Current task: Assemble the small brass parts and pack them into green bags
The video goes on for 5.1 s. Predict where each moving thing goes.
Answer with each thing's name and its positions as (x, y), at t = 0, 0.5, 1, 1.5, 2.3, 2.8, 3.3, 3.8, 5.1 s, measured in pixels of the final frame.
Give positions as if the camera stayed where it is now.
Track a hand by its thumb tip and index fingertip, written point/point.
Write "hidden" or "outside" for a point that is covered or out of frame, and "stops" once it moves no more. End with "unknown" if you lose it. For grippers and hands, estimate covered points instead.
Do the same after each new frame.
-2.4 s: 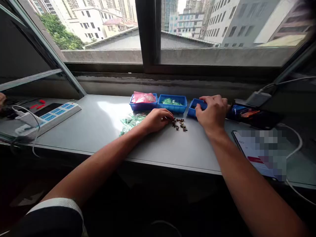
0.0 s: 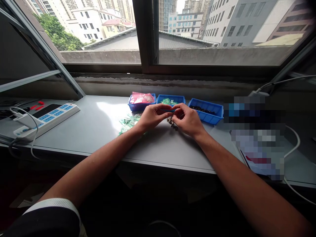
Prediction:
small brass part: (173, 113) (171, 112) (172, 112) (171, 112) (188, 103) hidden hidden hidden hidden
left hand: (175, 115)/(173, 110) (172, 115)/(172, 111) (173, 115)/(173, 112) (172, 115)/(172, 112) (173, 123)/(173, 117) (168, 121)/(172, 118) (169, 119)/(172, 117) (173, 116)/(173, 114) (174, 114)/(172, 113)
right hand: (173, 117)/(172, 111) (174, 113)/(172, 110) (173, 117)/(172, 111) (173, 114)/(171, 113) (189, 105)/(189, 106) (177, 114)/(176, 115) (175, 120)/(174, 120) (174, 114)/(173, 112) (173, 115)/(171, 113)

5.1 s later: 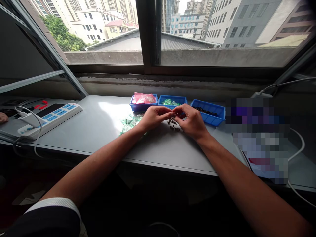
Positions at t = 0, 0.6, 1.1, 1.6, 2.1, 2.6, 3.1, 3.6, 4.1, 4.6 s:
small brass part: (175, 115) (174, 115) (174, 115) (174, 115) (197, 103) hidden hidden hidden hidden hidden
pile of green plastic bags: (131, 123) (131, 123) (131, 123) (131, 123) (131, 123) (142, 126) (165, 122) (161, 126) stops
left hand: (175, 115)/(174, 114) (175, 117)/(175, 113) (177, 116)/(174, 114) (174, 118)/(174, 111) (166, 103)/(167, 103) (148, 135)/(145, 115) (169, 127)/(170, 117) (176, 107)/(176, 104) (173, 106)/(175, 108) (174, 109)/(171, 109)
right hand: (174, 116)/(172, 114) (174, 118)/(175, 115) (174, 116)/(173, 114) (174, 117)/(173, 116) (199, 105)/(199, 105) (190, 106)/(191, 107) (188, 108)/(188, 109) (174, 113)/(174, 109) (177, 113)/(175, 112) (172, 114)/(175, 111)

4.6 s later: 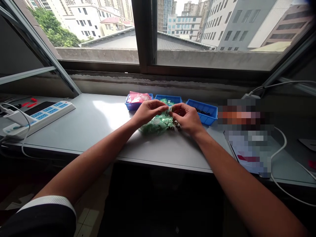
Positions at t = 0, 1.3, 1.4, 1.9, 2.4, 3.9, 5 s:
left hand: (169, 108)/(166, 109) (168, 114)/(165, 107) (169, 114)/(165, 108) (168, 113)/(167, 103) (169, 113)/(169, 110) (166, 110)/(169, 107) (165, 109)/(168, 104)
right hand: (167, 114)/(170, 111) (170, 112)/(170, 104) (167, 115)/(169, 107) (175, 111)/(170, 112) (176, 111)/(172, 109) (178, 108)/(174, 108) (168, 116)/(167, 113)

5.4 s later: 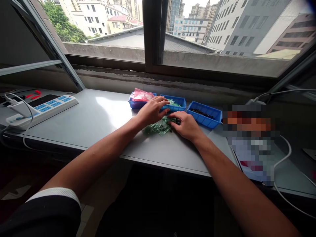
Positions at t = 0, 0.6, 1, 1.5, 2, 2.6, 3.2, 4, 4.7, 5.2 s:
small green plastic bag: hidden hidden hidden hidden hidden (172, 117) (173, 108) stops
left hand: (168, 110)/(171, 105) (170, 116)/(174, 113) (168, 119)/(173, 116) (168, 122)/(172, 119) (167, 120)/(171, 120) (168, 115)/(173, 113) (173, 112)/(172, 107) (174, 114)/(172, 103) (174, 112)/(173, 106) (174, 109)/(172, 105)
right hand: (170, 122)/(166, 118) (176, 117)/(173, 115) (176, 119)/(172, 117) (171, 120)/(172, 117) (173, 118)/(174, 114) (172, 116)/(174, 112) (175, 111)/(177, 109) (173, 111)/(178, 104) (175, 113)/(174, 114) (172, 112)/(175, 110)

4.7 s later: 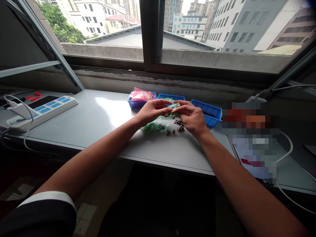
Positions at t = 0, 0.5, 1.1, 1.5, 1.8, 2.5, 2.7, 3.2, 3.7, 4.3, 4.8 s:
small green plastic bag: (173, 107) (172, 107) (173, 106) (171, 110) (168, 103) hidden hidden hidden hidden hidden hidden
left hand: (174, 110)/(172, 105) (174, 107)/(171, 104) (172, 111)/(169, 102) (172, 105)/(171, 106) (170, 107)/(164, 101) (166, 107)/(170, 102) (166, 107)/(170, 103) (169, 99)/(170, 99) (174, 110)/(171, 105) (172, 103)/(173, 104) (172, 106)/(171, 100)
right hand: (174, 112)/(173, 112) (171, 111)/(175, 109) (177, 106)/(179, 101) (174, 112)/(175, 113) (183, 105)/(178, 106) (170, 119)/(165, 118) (167, 121)/(163, 121) (174, 110)/(170, 108) (172, 109)/(177, 107) (177, 109)/(178, 107) (172, 111)/(176, 106)

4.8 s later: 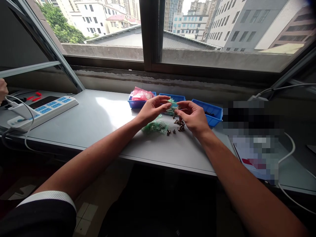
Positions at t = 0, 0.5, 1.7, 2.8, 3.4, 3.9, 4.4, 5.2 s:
left hand: (173, 106)/(171, 100) (175, 111)/(175, 108) (174, 111)/(174, 109) (167, 109)/(170, 107) (176, 116)/(177, 110) (172, 108)/(168, 103) (171, 109)/(168, 100) (174, 110)/(169, 108)
right hand: (173, 110)/(176, 105) (175, 108)/(174, 108) (173, 109)/(176, 106) (176, 111)/(175, 109) (174, 108)/(178, 106) (171, 111)/(176, 107) (179, 109)/(175, 112) (174, 108)/(172, 106)

